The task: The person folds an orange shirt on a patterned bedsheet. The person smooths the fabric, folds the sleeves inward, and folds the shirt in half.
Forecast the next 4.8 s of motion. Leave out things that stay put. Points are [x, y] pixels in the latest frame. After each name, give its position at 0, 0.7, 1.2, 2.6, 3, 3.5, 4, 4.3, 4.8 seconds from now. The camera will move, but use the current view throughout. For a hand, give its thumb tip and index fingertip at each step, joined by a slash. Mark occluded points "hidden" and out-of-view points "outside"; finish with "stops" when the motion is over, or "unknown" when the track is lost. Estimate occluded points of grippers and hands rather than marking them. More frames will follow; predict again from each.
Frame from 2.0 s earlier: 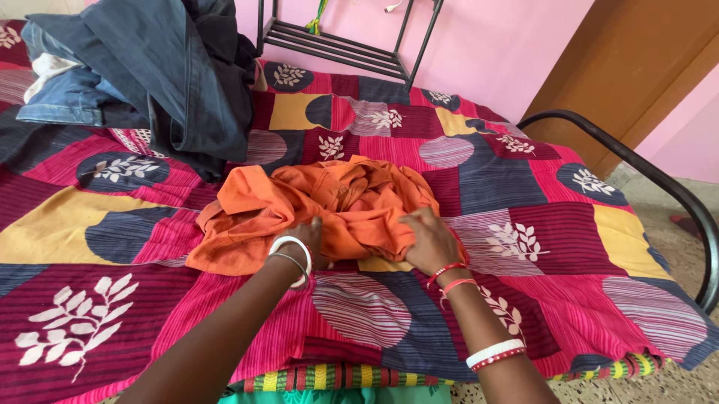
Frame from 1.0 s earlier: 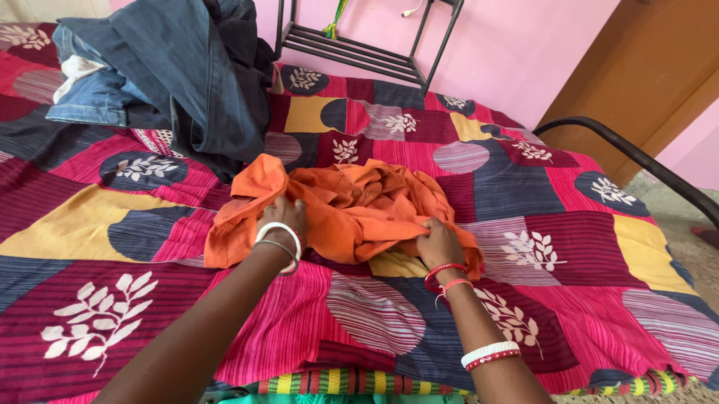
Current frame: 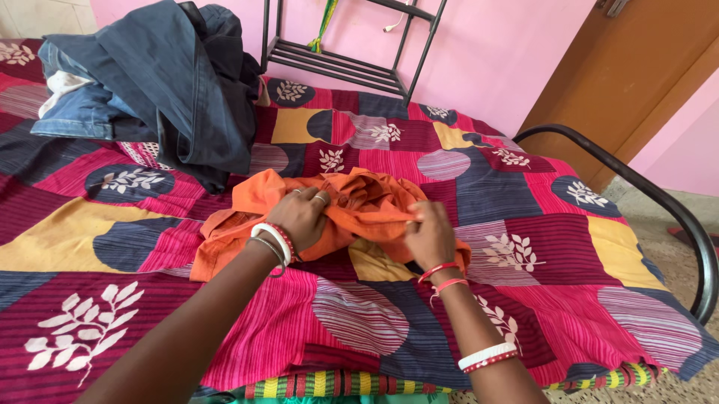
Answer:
orange shirt: [334, 218] [331, 213] [334, 224] [344, 236] [339, 234] [340, 245] [348, 249] [346, 247] [351, 249]
left hand: [323, 212]/[325, 200] [286, 195]/[280, 181] [280, 264]/[274, 252] [315, 253]/[311, 244] [267, 253]/[256, 237] [282, 264]/[276, 262] [255, 233]/[245, 212] [276, 226]/[275, 220] [267, 230]/[265, 229]
right hand: [413, 219]/[413, 206] [430, 202]/[430, 193] [417, 273]/[415, 265] [402, 267]/[402, 252] [318, 286]/[314, 262] [351, 277]/[357, 284] [322, 240]/[317, 237] [309, 226]/[303, 199] [323, 237]/[324, 242]

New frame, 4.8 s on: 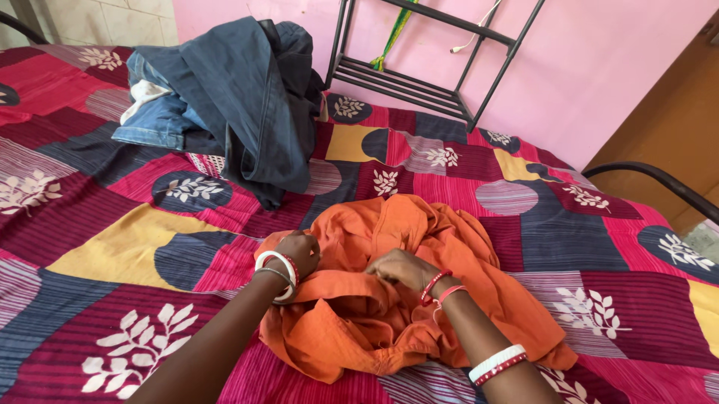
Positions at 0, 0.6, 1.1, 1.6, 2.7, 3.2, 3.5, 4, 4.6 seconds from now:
orange shirt: [404, 286] [390, 285] [383, 269] [380, 269] [392, 254] [391, 254] [389, 255] [384, 252] [384, 246]
left hand: [318, 255]/[315, 253] [325, 241]/[319, 234] [333, 237]/[316, 222] [324, 225]/[321, 222] [351, 243]/[340, 236] [296, 243]/[284, 237] [299, 251]/[290, 239] [282, 213]/[269, 197] [357, 279]/[339, 263]
right hand: [377, 271]/[377, 275] [400, 233]/[396, 226] [407, 247]/[442, 217] [416, 233]/[425, 229] [402, 252]/[404, 242] [362, 260]/[361, 248] [345, 259]/[346, 250] [352, 258]/[354, 245] [383, 302]/[382, 273]

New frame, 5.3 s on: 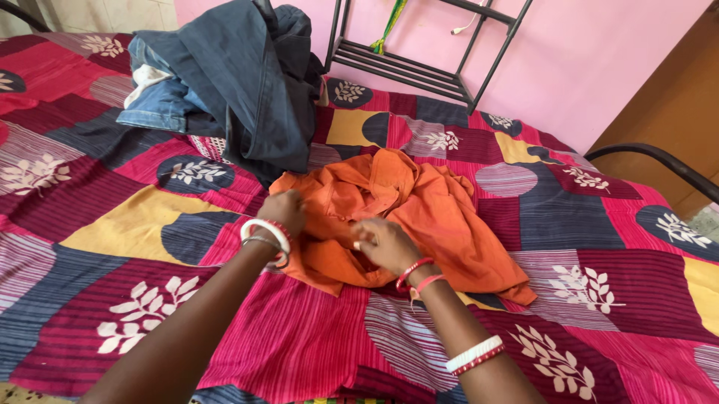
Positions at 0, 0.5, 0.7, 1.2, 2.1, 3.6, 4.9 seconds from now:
orange shirt: [391, 224] [386, 224] [385, 218] [387, 222] [387, 219] [382, 213] [378, 206]
left hand: [301, 205]/[298, 203] [345, 255]/[339, 215] [329, 241]/[325, 233] [301, 223]/[284, 205] [352, 271]/[339, 215] [347, 229]/[354, 220] [331, 219]/[338, 221]
right hand: [356, 244]/[356, 230] [396, 174]/[388, 170] [410, 162]/[402, 162] [378, 229]/[377, 221] [406, 259]/[415, 250] [448, 268]/[455, 259] [494, 248]/[495, 244]

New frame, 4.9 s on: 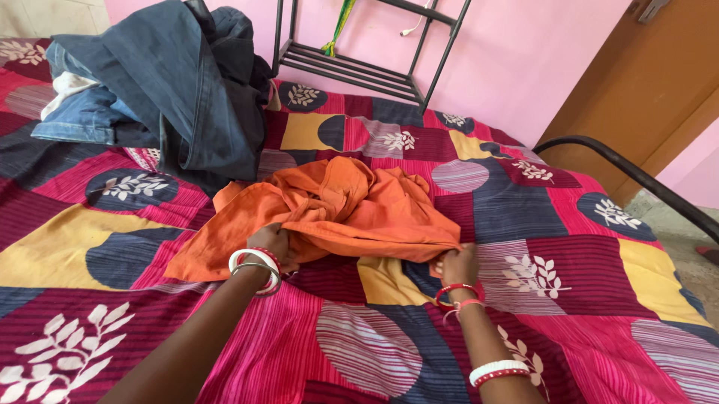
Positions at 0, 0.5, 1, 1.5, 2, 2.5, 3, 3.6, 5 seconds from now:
orange shirt: [331, 215] [337, 209] [337, 234] [339, 242] [336, 245] [332, 245] [326, 244] [337, 248] [344, 251]
left hand: [281, 232]/[290, 233] [269, 210]/[269, 200] [289, 270]/[295, 258] [285, 290]/[282, 277] [363, 275]/[359, 266] [393, 300]/[387, 276] [394, 294]/[389, 274] [391, 292]/[383, 274] [399, 323]/[385, 314]
right hand: [450, 249]/[452, 245] [460, 247]/[464, 236] [459, 270]/[463, 256] [469, 292]/[466, 287] [466, 275]/[458, 270] [461, 275]/[487, 276] [442, 272]/[441, 278] [501, 261]/[513, 261] [484, 304]/[501, 293]

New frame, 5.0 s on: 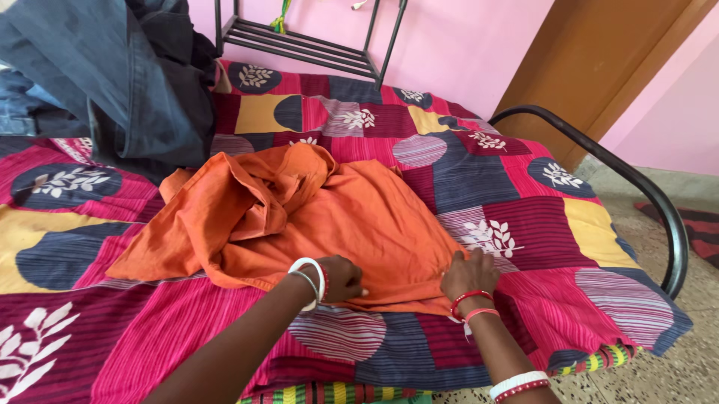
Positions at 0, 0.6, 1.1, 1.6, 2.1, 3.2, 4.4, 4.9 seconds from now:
orange shirt: [309, 230] [311, 233] [316, 233] [317, 239] [318, 234] [320, 236] [326, 237] [333, 239]
left hand: [366, 294]/[352, 286] [274, 294]/[272, 279] [267, 293]/[267, 278] [242, 273]/[238, 265] [250, 263]/[244, 234] [224, 224]/[224, 223] [193, 228]/[190, 218] [200, 234]/[176, 212]
right hand: [445, 270]/[461, 258] [350, 283]/[353, 276] [361, 274]/[361, 275] [291, 287]/[296, 283] [276, 251]/[276, 244] [255, 248]/[266, 203] [232, 218]/[236, 220] [232, 240]/[226, 212]

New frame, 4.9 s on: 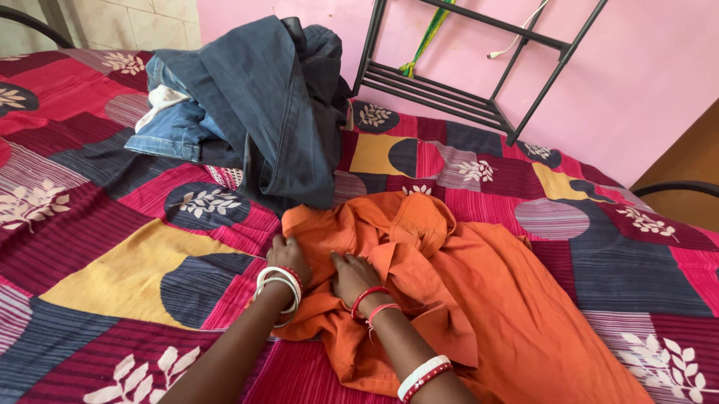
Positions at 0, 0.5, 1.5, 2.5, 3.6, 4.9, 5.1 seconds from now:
orange shirt: [438, 297] [423, 298] [436, 296] [432, 300] [416, 290] stops
left hand: [307, 265]/[290, 239] [277, 262]/[266, 239] [298, 302]/[292, 286] [360, 333]/[366, 280] [335, 294]/[330, 284] [344, 329]/[357, 310] [363, 336]/[347, 306]
right hand: [336, 277]/[334, 248] [335, 265]/[335, 251] [413, 361]/[399, 340] [421, 327]/[421, 321] [404, 249]/[406, 235] [480, 357]/[470, 352] [511, 383]/[497, 372]

